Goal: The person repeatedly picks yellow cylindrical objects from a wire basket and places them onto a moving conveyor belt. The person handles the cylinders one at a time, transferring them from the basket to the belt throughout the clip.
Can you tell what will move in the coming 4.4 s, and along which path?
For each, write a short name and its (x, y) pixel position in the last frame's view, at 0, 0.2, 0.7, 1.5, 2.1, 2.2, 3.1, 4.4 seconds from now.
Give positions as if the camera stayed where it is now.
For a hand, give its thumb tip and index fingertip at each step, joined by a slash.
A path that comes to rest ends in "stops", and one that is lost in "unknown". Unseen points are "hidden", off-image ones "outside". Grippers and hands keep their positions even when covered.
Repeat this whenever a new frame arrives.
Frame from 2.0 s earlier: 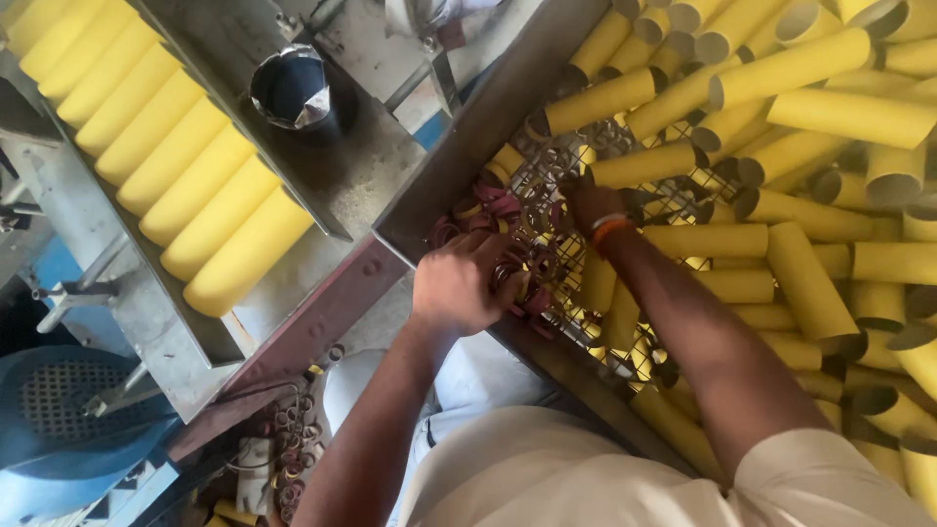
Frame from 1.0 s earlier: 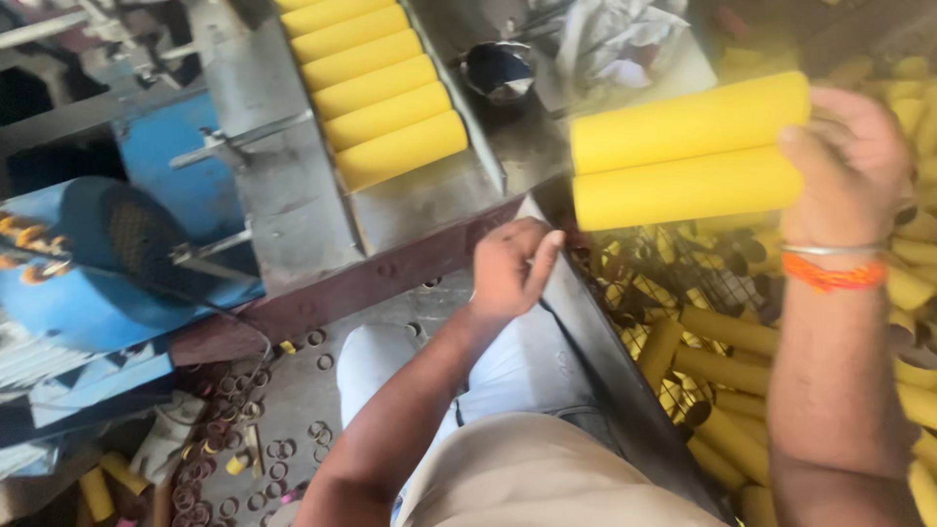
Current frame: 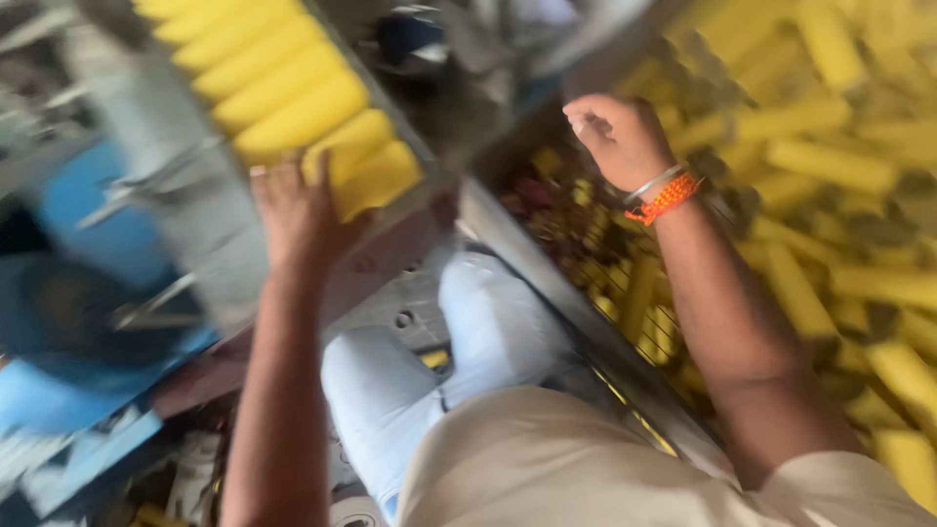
yellow cardboard tube: (344, 149) (215, 40) stops
yellow cardboard tube: (373, 179) (235, 68) stops
yellow cardboard tube: hidden hidden (685, 239) (602, 254) (623, 39) (548, 31) (267, 101) (267, 101)
yellow cardboard tube: hidden hidden (693, 278) (607, 299) (614, 117) (551, 114) (307, 134) (307, 134)
left hand: (373, 210)/(325, 144) (484, 217)/(462, 154) (572, 228)/(567, 193) (578, 230)/(564, 206) (535, 224)/(529, 215) (483, 219)/(462, 206) (463, 197)/(444, 135) (556, 215)/(541, 184)
right hand: (580, 128)/(574, 115) (645, 214)/(636, 199) (615, 265)/(611, 239) (626, 252)/(636, 234) (713, 67)/(715, 30) (655, 44)/outside (656, 192)/(656, 182) (669, 172)/(669, 158)

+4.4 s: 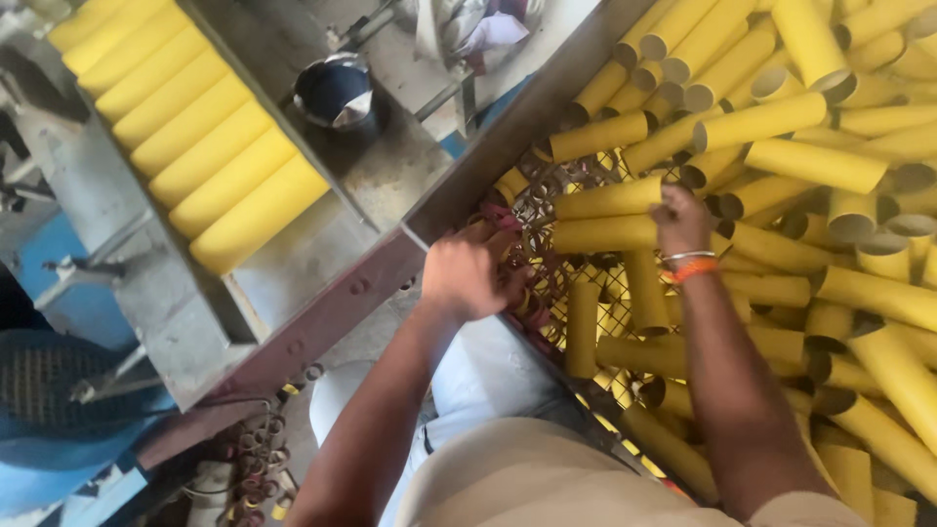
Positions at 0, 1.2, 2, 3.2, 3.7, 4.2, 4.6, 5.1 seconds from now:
yellow cardboard tube: (609, 199) (315, 238) (209, 193) stops
yellow cardboard tube: (606, 234) (343, 266) (237, 228) stops
yellow cardboard tube: hidden hidden hidden (454, 221) (317, 243) (268, 244) (230, 224) (230, 224)
yellow cardboard tube: hidden hidden (600, 330) (482, 284) (324, 320) (310, 270) (259, 262) (259, 262)
yellow cardboard tube: hidden hidden hidden hidden hidden hidden (668, 269) (638, 266)
left hand: (521, 276)/(505, 243) (355, 288)/(300, 228) (528, 310)/(524, 263) (409, 389)/(388, 388) (305, 366)/(249, 356) (313, 295)/(254, 246) (530, 339)/(525, 275) (556, 324)/(550, 298)
right hand: (651, 208)/(651, 193) (474, 207)/(469, 196) (581, 297)/(574, 284) (558, 205)/(556, 178) (394, 207)/(380, 173) (446, 207)/(441, 193) (634, 318)/(643, 296) (662, 279)/(712, 270)

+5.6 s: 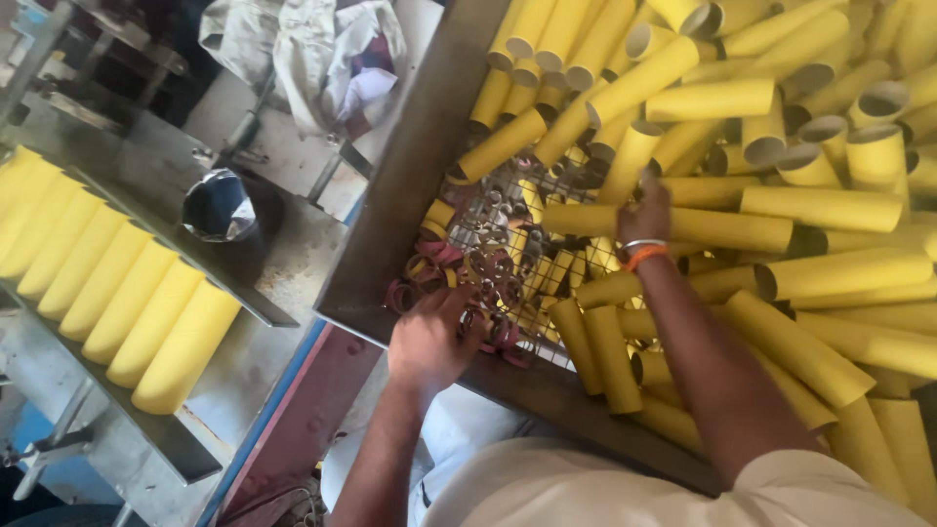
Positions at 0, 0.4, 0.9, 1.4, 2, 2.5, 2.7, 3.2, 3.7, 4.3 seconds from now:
yellow cardboard tube: (630, 164) (597, 150) (247, 280) (199, 340) (142, 321) stops
yellow cardboard tube: (583, 220) (600, 212) (375, 259) (255, 338) (188, 341) stops
yellow cardboard tube: (613, 360) (613, 360) hidden hidden (604, 349) (585, 333) (497, 310) (222, 387) (205, 388) (127, 360)
yellow cardboard tube: (577, 347) (577, 347) hidden hidden (566, 337) (541, 314) (434, 292) outside (0, 372) outside
left hand: (478, 318)/(471, 290) (482, 309)/(472, 283) (317, 404)/(270, 389) (275, 350)/(201, 322) (465, 323)/(443, 272) (467, 308)/(453, 269) (465, 330)/(411, 262) (260, 388)/(202, 360) (285, 376)/(195, 355) (205, 377)/(67, 388)
right hand: (626, 201)/(641, 169) (599, 151)/(593, 145) (414, 170)/(396, 133) (260, 296)/(244, 278) (567, 302)/(555, 282) (570, 273)/(548, 262) (564, 224)/(555, 217) (345, 301)/(320, 286) (119, 140)/(80, 155) (119, 195)/(77, 194)

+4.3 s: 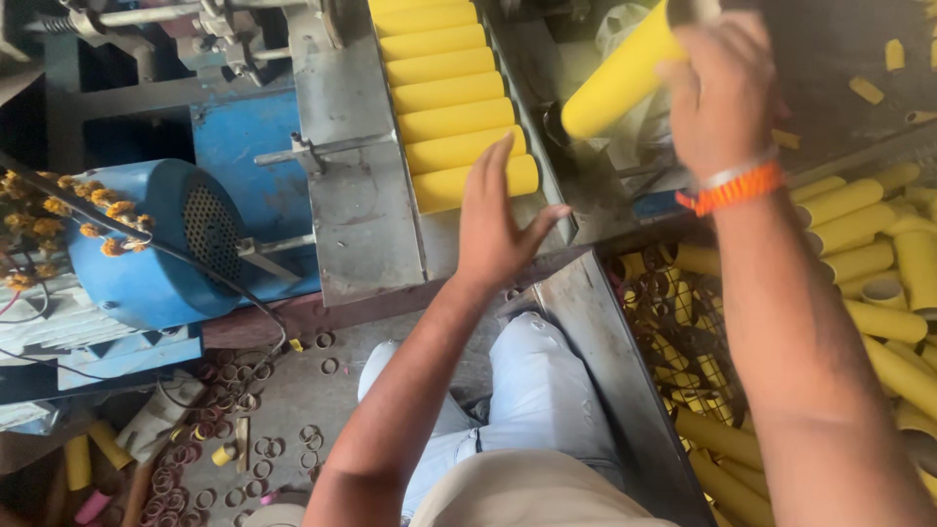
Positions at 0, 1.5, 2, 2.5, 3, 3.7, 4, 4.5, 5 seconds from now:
yellow cardboard tube: (630, 70) (491, 208) (458, 136) stops
yellow cardboard tube: hidden hidden (655, 366) (655, 366) (629, 307) (566, 165) (469, 174) (456, 121) (456, 121)
yellow cardboard tube: hidden hidden (674, 407) (674, 407) (646, 423) (566, 223) (484, 210) (474, 149) (474, 149)
left hand: (565, 211)/(508, 135) (502, 209)/(515, 174) (673, 321)/(685, 291) (665, 337)/(666, 298) (677, 337)/(669, 308) (559, 258)/(523, 170) (474, 241)/(454, 161) (672, 325)/(677, 277) (655, 321)/(643, 300)
right hand: (675, 74)/(673, 54) (619, 193)/(615, 177) (679, 369)/(678, 356) (657, 365)/(680, 358) (629, 360)/(622, 345) (623, 176)/(630, 142) (563, 171)/(563, 163) (679, 359)/(690, 351) (644, 279)/(646, 280)

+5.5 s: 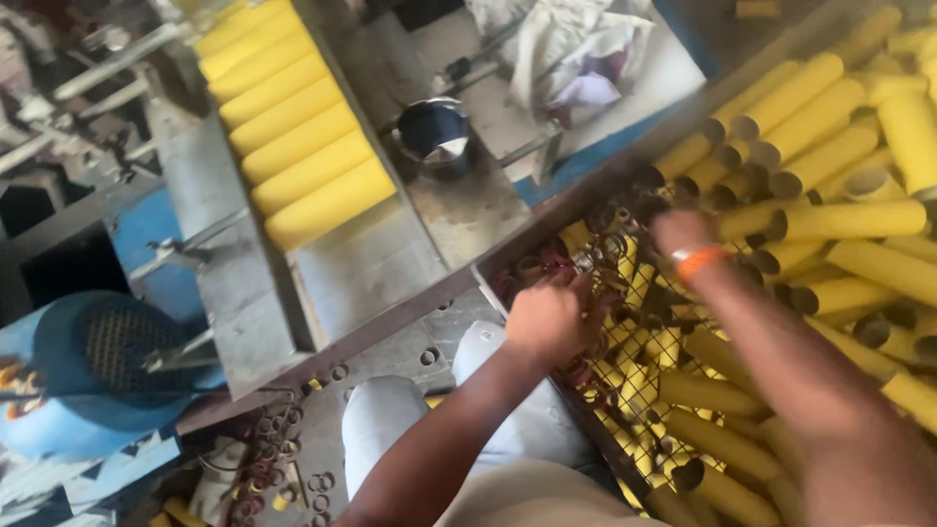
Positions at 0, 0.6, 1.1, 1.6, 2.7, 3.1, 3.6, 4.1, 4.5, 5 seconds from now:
yellow cardboard tube: (593, 216) (402, 251) (341, 261) (293, 184) stops
yellow cardboard tube: (622, 278) (454, 280) (363, 293) (312, 223) stops
yellow cardboard tube: hidden hidden hidden (821, 395) (629, 245) (349, 264) (318, 227) stops
yellow cardboard tube: hidden hidden hidden (722, 372) (625, 314) (373, 302) (332, 264) stops
yellow cardboard tube: hidden hidden hidden hidden hidden hidden (634, 331) (634, 331) (620, 349) (664, 261)
yellow cardboard tube: hidden hidden hidden hidden hidden hidden (669, 338) (669, 338) (647, 371) (637, 343)
left hand: (607, 304)/(581, 291) (448, 321)/(362, 239) (416, 310)/(367, 234) (603, 384)/(612, 340) (541, 378)/(502, 323) (401, 322)/(350, 238) (454, 307)/(428, 240) (586, 350)/(571, 310) (601, 346)/(592, 320) (506, 414)/(498, 407)
right hand: (662, 228)/(664, 231) (522, 224)/(500, 199) (583, 313)/(576, 298) (746, 382)/(783, 365) (730, 279)/(738, 248) (391, 257)/(380, 248) (707, 316)/(712, 308) (650, 309)/(654, 280) (650, 329)/(651, 302) (792, 271)/(795, 251)

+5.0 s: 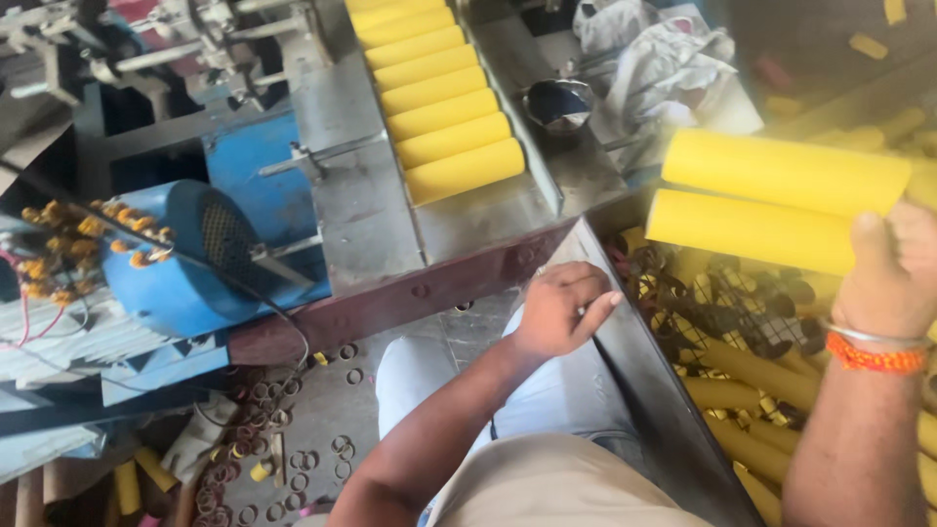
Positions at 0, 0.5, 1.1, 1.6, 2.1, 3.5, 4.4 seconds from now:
yellow cardboard tube: (785, 173) (498, 191) (484, 179) (446, 129) stops
yellow cardboard tube: (754, 231) (509, 238) (502, 212) (455, 170) stops
yellow cardboard tube: hidden hidden hidden (725, 393) (677, 423) (464, 174) (464, 174)
yellow cardboard tube: hidden hidden hidden (729, 340) (735, 359) (598, 295) (649, 141)
left hand: (615, 300)/(605, 296) (465, 245)/(420, 197) (479, 251)/(471, 179) (667, 310)/(675, 262) (670, 287)/(675, 261) (572, 277)/(553, 216) (659, 287)/(664, 242)
right hand: (855, 217)/(857, 204) (566, 175)/(566, 148) (699, 233)/(705, 221) (667, 345)/(666, 321) (616, 370)/(625, 356) (666, 251)/(672, 236) (668, 362)/(680, 344)

